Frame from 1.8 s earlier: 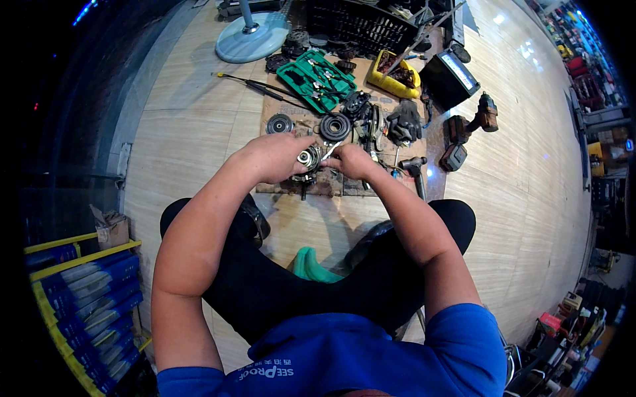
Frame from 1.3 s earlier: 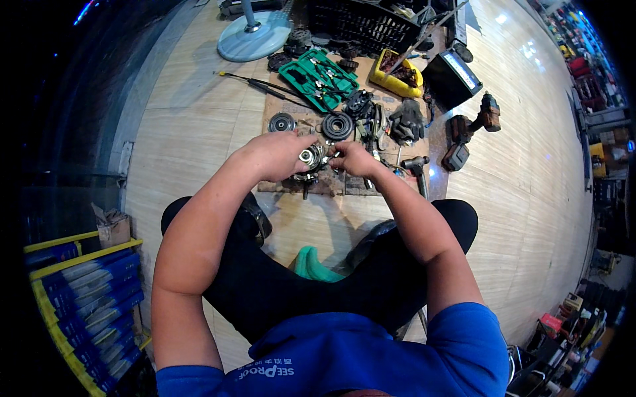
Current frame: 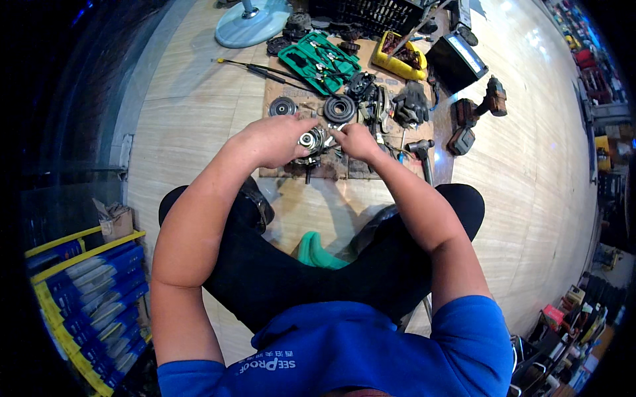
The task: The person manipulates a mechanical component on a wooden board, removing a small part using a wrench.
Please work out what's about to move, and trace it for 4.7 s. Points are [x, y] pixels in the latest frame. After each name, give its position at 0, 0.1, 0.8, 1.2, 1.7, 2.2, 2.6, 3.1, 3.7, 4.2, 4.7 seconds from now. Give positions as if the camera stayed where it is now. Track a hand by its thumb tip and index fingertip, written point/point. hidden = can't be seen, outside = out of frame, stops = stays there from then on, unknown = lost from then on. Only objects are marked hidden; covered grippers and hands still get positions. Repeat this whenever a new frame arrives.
right hand: [329, 135]/[342, 138] [331, 133]/[341, 138] [332, 142]/[343, 139] [333, 142]/[343, 141] [331, 153]/[328, 141] [328, 140]/[338, 143] [329, 142]/[333, 138] [334, 146]/[339, 136] [331, 142]/[335, 135] [332, 146]/[337, 132] [326, 138]/[334, 129]

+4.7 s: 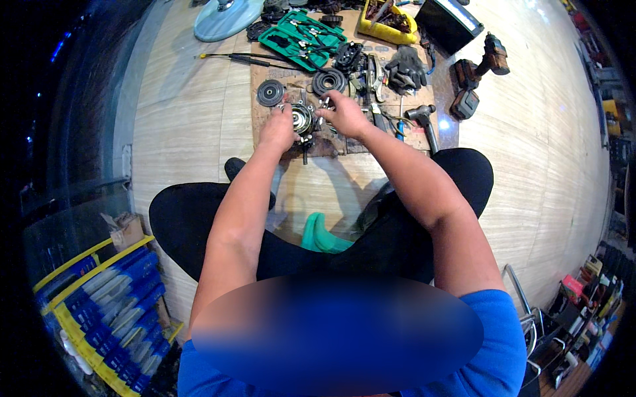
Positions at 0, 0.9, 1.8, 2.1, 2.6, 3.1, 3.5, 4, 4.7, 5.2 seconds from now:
small metal socket tool: hidden hidden hidden hidden hidden [354, 119] [343, 132] [337, 133] [330, 105] [322, 104]
left hand: [295, 137]/[286, 103] [305, 136]/[295, 101] [309, 141]/[295, 105] [307, 140]/[294, 103] [307, 140]/[297, 104] [307, 142]/[297, 105] [307, 140]/[297, 100] [260, 116]/[262, 65] [255, 112]/[253, 72] [259, 112]/[257, 72]
right hand: [315, 114]/[323, 103] [320, 121]/[327, 124] [314, 133]/[322, 132] [314, 132]/[323, 133] [312, 134]/[324, 137] [344, 123]/[351, 120] [342, 137]/[345, 131] [343, 134]/[341, 131] [326, 110]/[329, 105] [318, 110]/[320, 100]

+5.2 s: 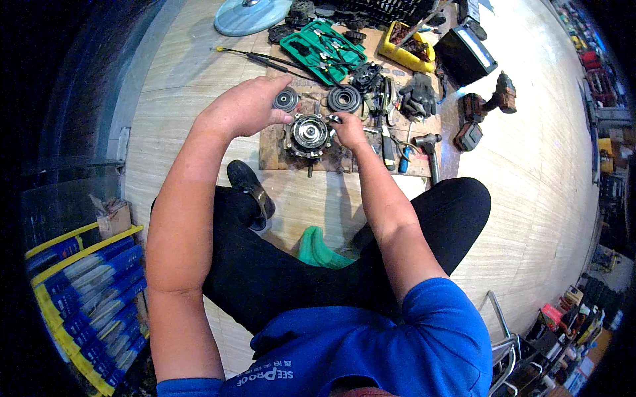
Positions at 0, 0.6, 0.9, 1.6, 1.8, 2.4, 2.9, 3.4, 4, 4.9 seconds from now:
left hand: [285, 120]/[288, 78] [287, 120]/[290, 78] [289, 120]/[292, 79] [284, 120]/[289, 79] [285, 120]/[291, 79] [287, 122]/[291, 80] [284, 122]/[288, 81] [291, 126]/[293, 88] [295, 124]/[295, 92] [295, 125]/[292, 98]

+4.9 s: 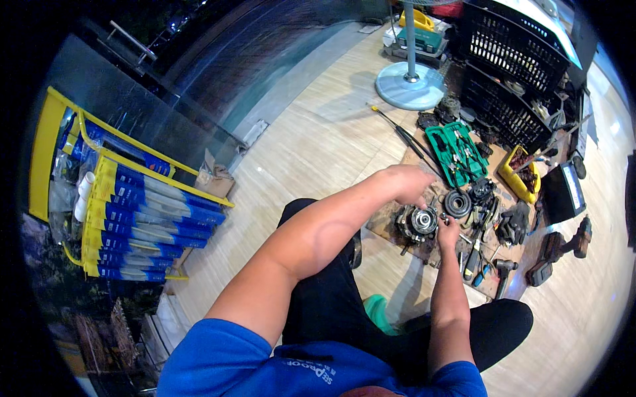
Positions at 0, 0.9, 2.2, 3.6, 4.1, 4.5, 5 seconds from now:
small metal socket tool: [444, 217] [445, 218] [456, 219] [456, 208] [458, 203] [448, 207] [449, 201]
left hand: [421, 208]/[427, 187] [422, 210]/[429, 185] [429, 209]/[443, 183] [417, 209]/[431, 180] [411, 212]/[425, 181] stops
right hand: [438, 219]/[443, 216] [439, 219]/[442, 217] [451, 217]/[457, 215] [455, 218]/[456, 216] [452, 201]/[450, 210] [449, 210]/[445, 203] [442, 203]/[446, 205]

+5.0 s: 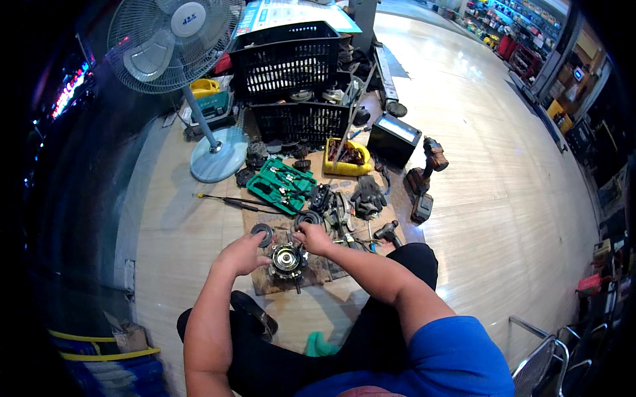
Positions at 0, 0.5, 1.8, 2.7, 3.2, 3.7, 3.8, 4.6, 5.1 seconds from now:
small metal socket tool: [299, 228] [304, 230] [310, 228] [312, 228] [312, 229] [307, 235] [310, 232] [310, 228] [313, 227]
right hand: [294, 234]/[300, 233] [302, 235]/[299, 231] [301, 242]/[311, 238] [306, 238]/[309, 230] [305, 236]/[310, 230] [306, 246]/[302, 234] [304, 243]/[307, 231] [304, 238]/[308, 230] [308, 235]/[316, 231]

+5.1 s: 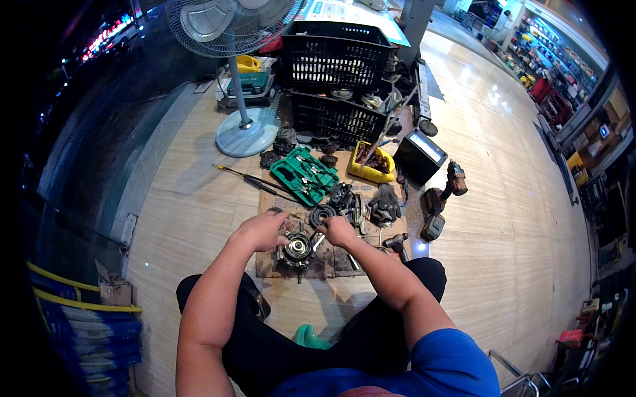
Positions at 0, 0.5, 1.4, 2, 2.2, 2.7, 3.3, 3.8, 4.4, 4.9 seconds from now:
small metal socket tool: [324, 222] [318, 229] [323, 220] [322, 221] [326, 217] [321, 220] [323, 227] [314, 233] [322, 227] [329, 222]
right hand: [318, 229]/[325, 227] [315, 238]/[312, 225] [314, 224]/[326, 228] [317, 223]/[325, 227] [325, 221]/[329, 220] [318, 224]/[326, 225] [321, 234]/[327, 230] [315, 239]/[311, 231] [317, 227]/[329, 233] [324, 226]/[325, 221]

